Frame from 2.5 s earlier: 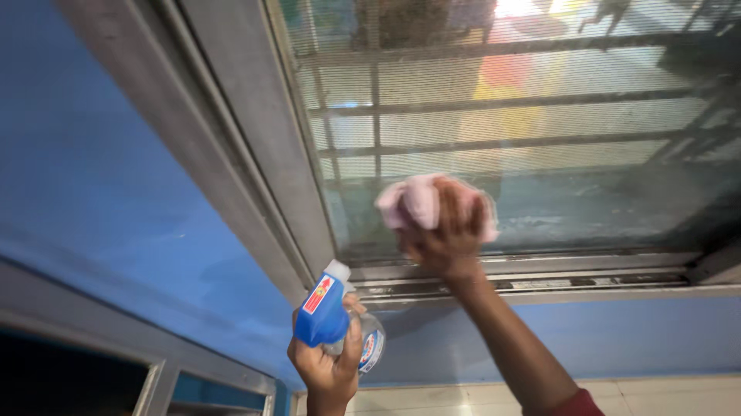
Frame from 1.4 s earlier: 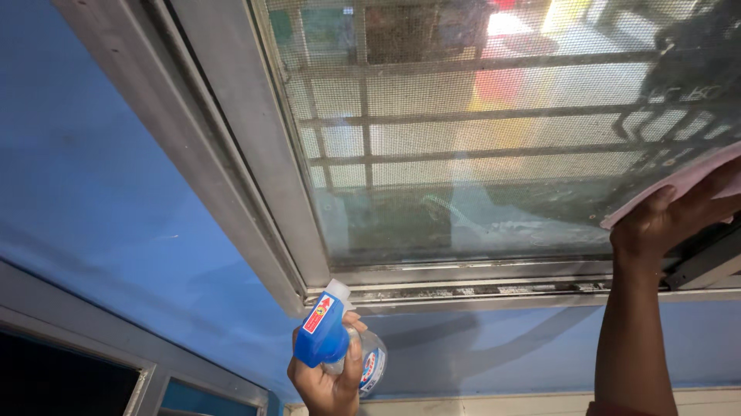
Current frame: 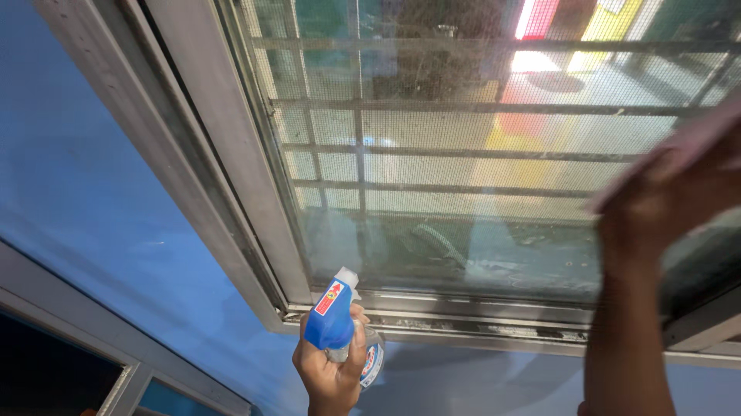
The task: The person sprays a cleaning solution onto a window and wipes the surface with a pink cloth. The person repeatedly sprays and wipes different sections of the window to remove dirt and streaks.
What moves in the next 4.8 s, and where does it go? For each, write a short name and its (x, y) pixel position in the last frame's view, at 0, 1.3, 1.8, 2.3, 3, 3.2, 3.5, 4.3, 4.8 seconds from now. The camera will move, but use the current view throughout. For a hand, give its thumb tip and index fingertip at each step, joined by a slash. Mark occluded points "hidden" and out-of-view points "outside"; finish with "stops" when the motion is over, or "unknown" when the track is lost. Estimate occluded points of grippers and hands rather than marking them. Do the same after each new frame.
clear spray bottle with blue head: (342, 330) (367, 316) (365, 315) (364, 317) (364, 314) (364, 314) (362, 315) (378, 305) (379, 308)
pink cloth: hidden (463, 133) (689, 129) (473, 184) (698, 177) (645, 150) (432, 174) (704, 209) (474, 242)
left hand: (358, 325)/(348, 310) (383, 309)/(369, 297) (382, 309)/(369, 295) (383, 312)/(368, 298) (383, 309)/(368, 294) (383, 309)/(364, 294) (380, 310)/(365, 294) (398, 300)/(382, 286) (398, 301)/(385, 287)

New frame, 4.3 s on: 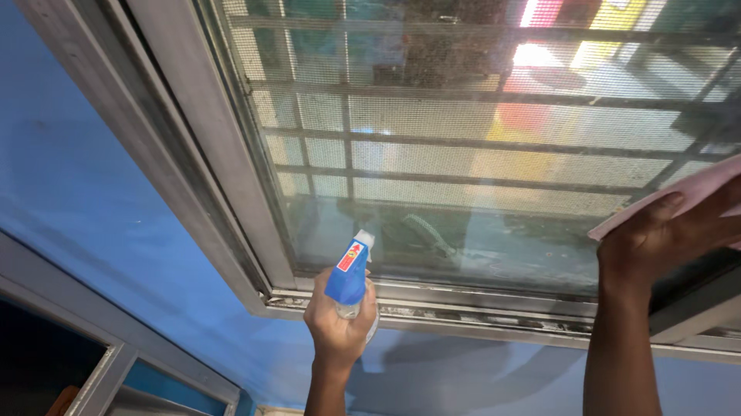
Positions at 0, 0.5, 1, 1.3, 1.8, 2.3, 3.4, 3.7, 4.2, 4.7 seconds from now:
pink cloth: (674, 201) (451, 231) (658, 215) (538, 202) (577, 192) (465, 197) (490, 145) (388, 187) (627, 132) (488, 181)
right hand: (670, 196)/outside (416, 245)/(418, 215) (635, 219)/(708, 197) (473, 206)/(502, 175) (532, 186)/(573, 153) (425, 206)/(441, 173) (437, 164)/(460, 118) (354, 206)/(353, 174) (595, 142)/(674, 85) (443, 194)/(460, 149)

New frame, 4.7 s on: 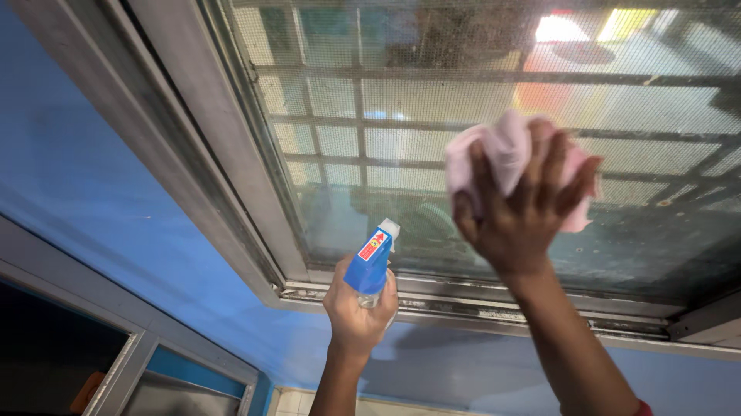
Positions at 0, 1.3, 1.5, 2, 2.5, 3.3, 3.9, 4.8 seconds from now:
clear spray bottle with blue head: (369, 280) (369, 277) (368, 278) (381, 280) (388, 282) (384, 277) (376, 275) (377, 278)
pink cloth: (519, 173) (738, 131) outside (610, 187) (547, 172) (510, 149) (406, 138) (561, 104)
left hand: (389, 273)/(373, 257) (388, 274)/(374, 258) (387, 274)/(374, 258) (400, 278)/(381, 266) (406, 276)/(385, 263) (405, 271)/(381, 256) (395, 269)/(378, 255) (397, 276)/(374, 260)
right hand: (469, 186)/(490, 139) (658, 140)/outside (691, 157)/outside (527, 206)/(559, 153) (471, 216)/(481, 160) (439, 194)/(441, 139) (360, 188)/(337, 145) (484, 132)/(511, 67)

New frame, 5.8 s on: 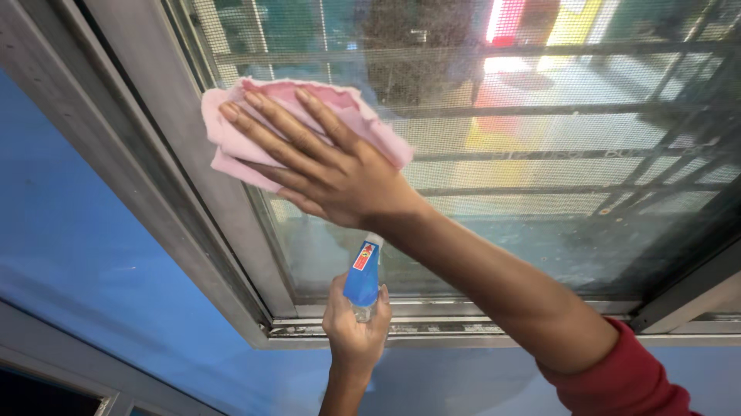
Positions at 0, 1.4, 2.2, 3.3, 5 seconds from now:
clear spray bottle with blue head: (362, 291) (308, 312) (304, 311) (335, 299) (345, 298)
pink cloth: (303, 136) (458, 24) (422, 147) (558, 102) (663, 92)
left hand: (381, 288)/(359, 273) (327, 302)/(309, 292) (326, 302)/(313, 291) (353, 291)/(338, 282) (359, 297)/(344, 277)
right hand: (277, 174)/(250, 114) (337, 26)/outside (370, 172)/(379, 121) (481, 130)/(538, 75) (596, 60)/(664, 11)

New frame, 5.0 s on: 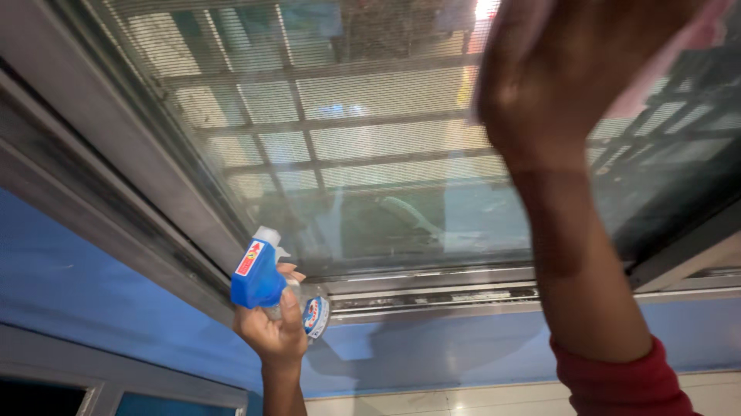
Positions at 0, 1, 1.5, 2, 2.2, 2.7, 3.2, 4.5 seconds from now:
pink cloth: (602, 46) (601, 57) (526, 33) (447, 8) (245, 50) (526, 34) outside (423, 25)

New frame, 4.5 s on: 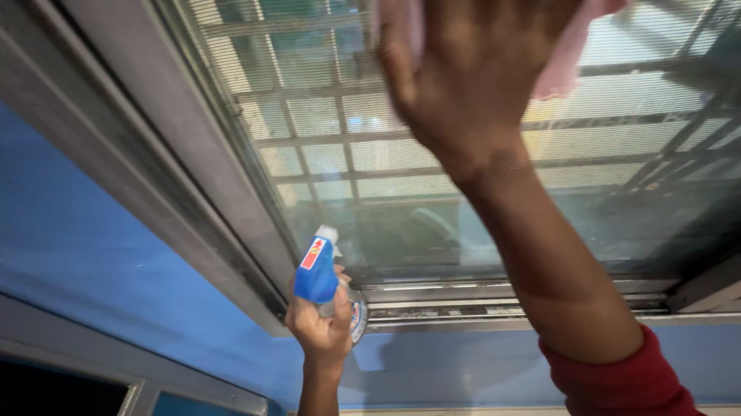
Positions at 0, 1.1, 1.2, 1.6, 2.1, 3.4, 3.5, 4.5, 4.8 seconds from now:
pink cloth: (492, 32) (578, 141) (630, 135) (704, 163) (410, 221) (530, 120) (468, 123) (665, 166) (525, 218)
right hand: (369, 30)/outside (516, 158)/(567, 104) (575, 151)/(643, 97) (708, 161)/outside (374, 236)/(380, 207) (465, 147)/(501, 86) (416, 154)/(433, 97) (632, 160)/(700, 117) (480, 221)/(516, 196)

